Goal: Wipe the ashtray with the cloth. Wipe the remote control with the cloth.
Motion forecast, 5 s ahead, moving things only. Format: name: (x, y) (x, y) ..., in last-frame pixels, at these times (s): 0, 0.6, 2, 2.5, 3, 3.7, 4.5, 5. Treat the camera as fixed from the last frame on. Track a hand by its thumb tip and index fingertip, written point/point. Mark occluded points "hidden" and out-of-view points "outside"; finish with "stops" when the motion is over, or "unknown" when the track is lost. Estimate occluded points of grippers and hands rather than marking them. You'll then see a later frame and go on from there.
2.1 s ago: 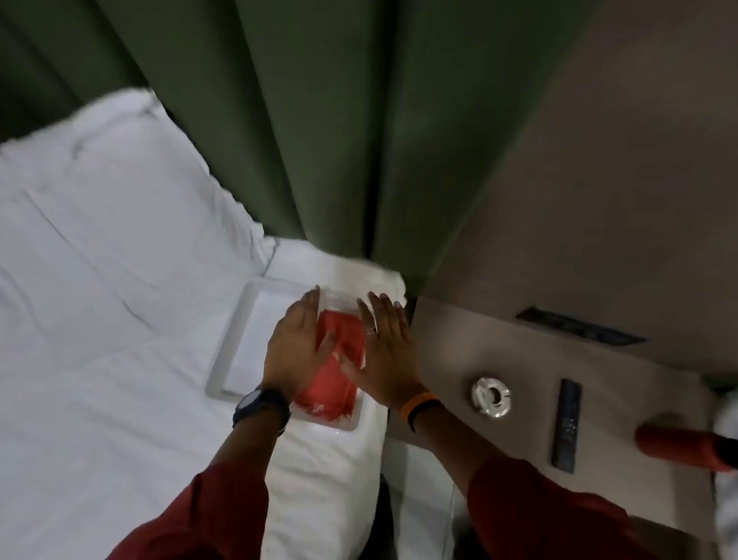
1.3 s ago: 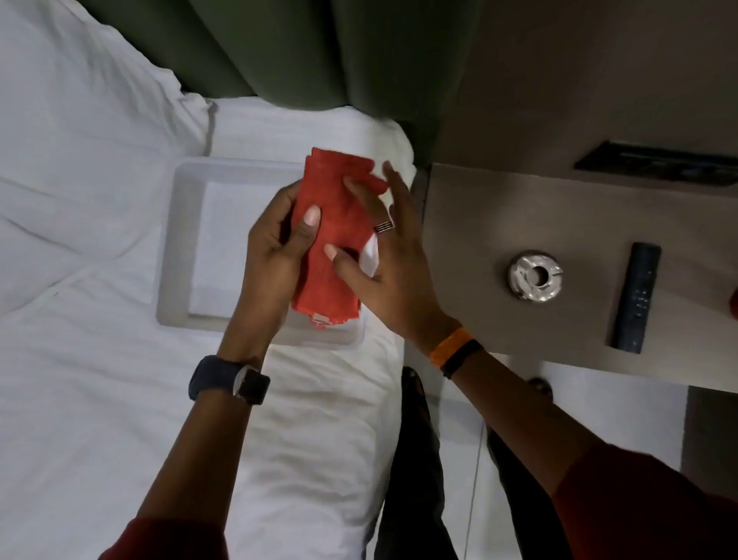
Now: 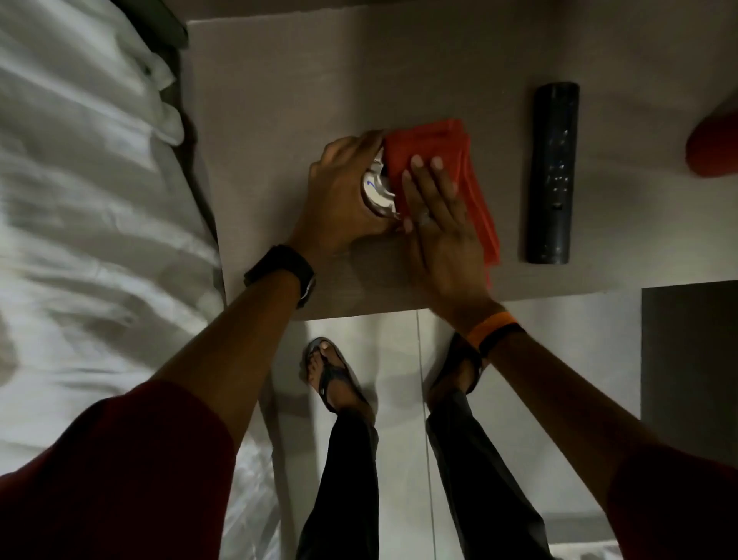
red cloth: (444, 194) (437, 194) (431, 213) (435, 205) (444, 234) (448, 215) (547, 219) (566, 204)
black remote control: (552, 173) (552, 173) (552, 173) (552, 173) (552, 173) (552, 173) (552, 173) (562, 152)
left hand: (408, 214)/(386, 144) (403, 204)/(382, 142) (381, 194)/(361, 155) (391, 240)/(366, 200) (379, 205)/(386, 134) (388, 201)/(388, 136) (544, 175)/(539, 170) (540, 124)/(539, 142)
right hand: (411, 228)/(416, 183) (399, 199)/(409, 156) (383, 220)/(402, 175) (428, 203)/(425, 161) (405, 256)/(414, 210) (412, 222)/(419, 178) (575, 188)/(603, 143) (544, 201)/(585, 161)

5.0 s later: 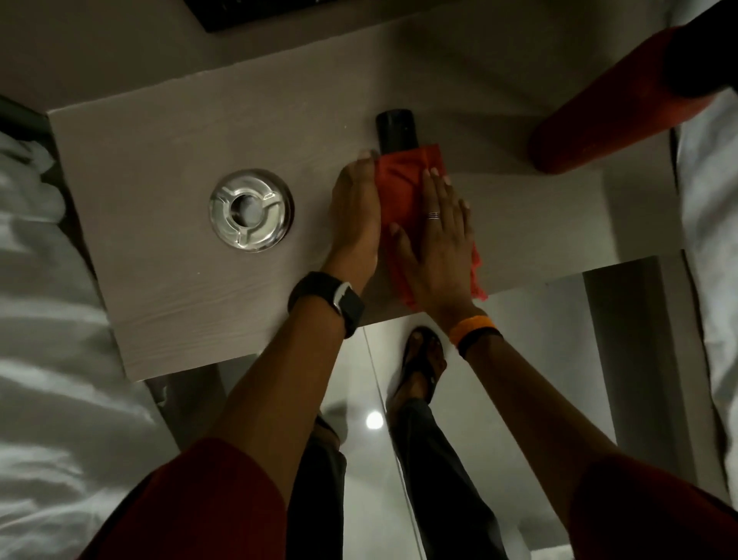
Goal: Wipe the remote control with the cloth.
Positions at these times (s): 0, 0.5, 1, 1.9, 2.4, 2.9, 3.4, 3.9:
red cloth: (421, 219) (427, 205) (394, 145) (445, 161) (385, 222) (425, 216) (340, 132) (422, 279)
black remote control: (401, 173) (410, 184) (396, 231) (396, 226) (363, 216) (307, 223) (279, 201) (341, 180)
left hand: (365, 153)/(382, 167) (401, 130)/(430, 159) (381, 164)/(400, 155) (392, 158)/(392, 162) (315, 119)/(368, 139) (242, 133)/(296, 153) (209, 92)/(284, 117) (284, 86)/(317, 111)
right hand: (395, 221)/(430, 177) (424, 202)/(420, 182) (401, 148)/(411, 107) (469, 139)/(459, 125) (393, 272)/(377, 225) (381, 217)/(414, 168) (291, 175)/(277, 133) (391, 308)/(366, 286)

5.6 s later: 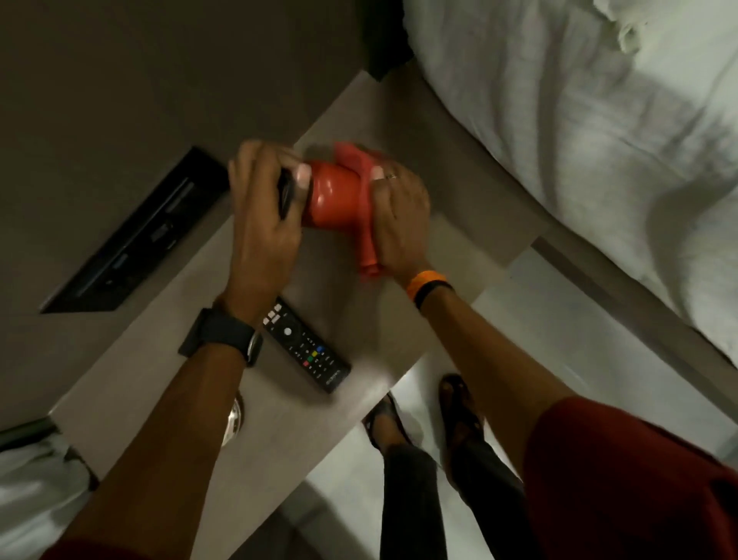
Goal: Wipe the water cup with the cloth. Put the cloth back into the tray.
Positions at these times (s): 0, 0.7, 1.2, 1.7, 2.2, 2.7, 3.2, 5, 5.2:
red cloth: (364, 208) (383, 199) (417, 206) (324, 177) (377, 202) (417, 202) (405, 315) (341, 468) outside
red water bottle with black lid: (332, 194) (339, 203) (378, 209) (349, 191) (347, 191) (340, 174) (345, 162) (347, 232) (347, 232)
left hand: (303, 175)/(302, 184) (264, 143)/(264, 156) (344, 179)/(321, 117) (308, 156)/(287, 145) (307, 141)/(278, 145) (315, 113)/(274, 80) (335, 105)/(293, 75) (296, 467)/(268, 432) outside
right hand: (392, 182)/(385, 171) (401, 156)/(379, 165) (432, 179)/(418, 200) (332, 202)/(328, 165) (385, 190)/(376, 168) (443, 174)/(431, 183) (413, 349)/(384, 328) unknown

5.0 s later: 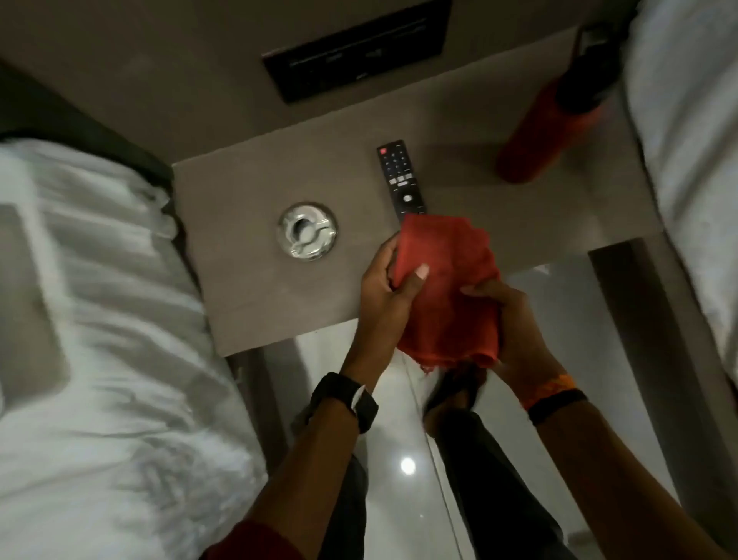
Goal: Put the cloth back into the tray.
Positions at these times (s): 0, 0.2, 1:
red cloth: (445, 289) (318, 316) outside
left hand: (414, 268)/(399, 237) (282, 297)/(257, 262) outside

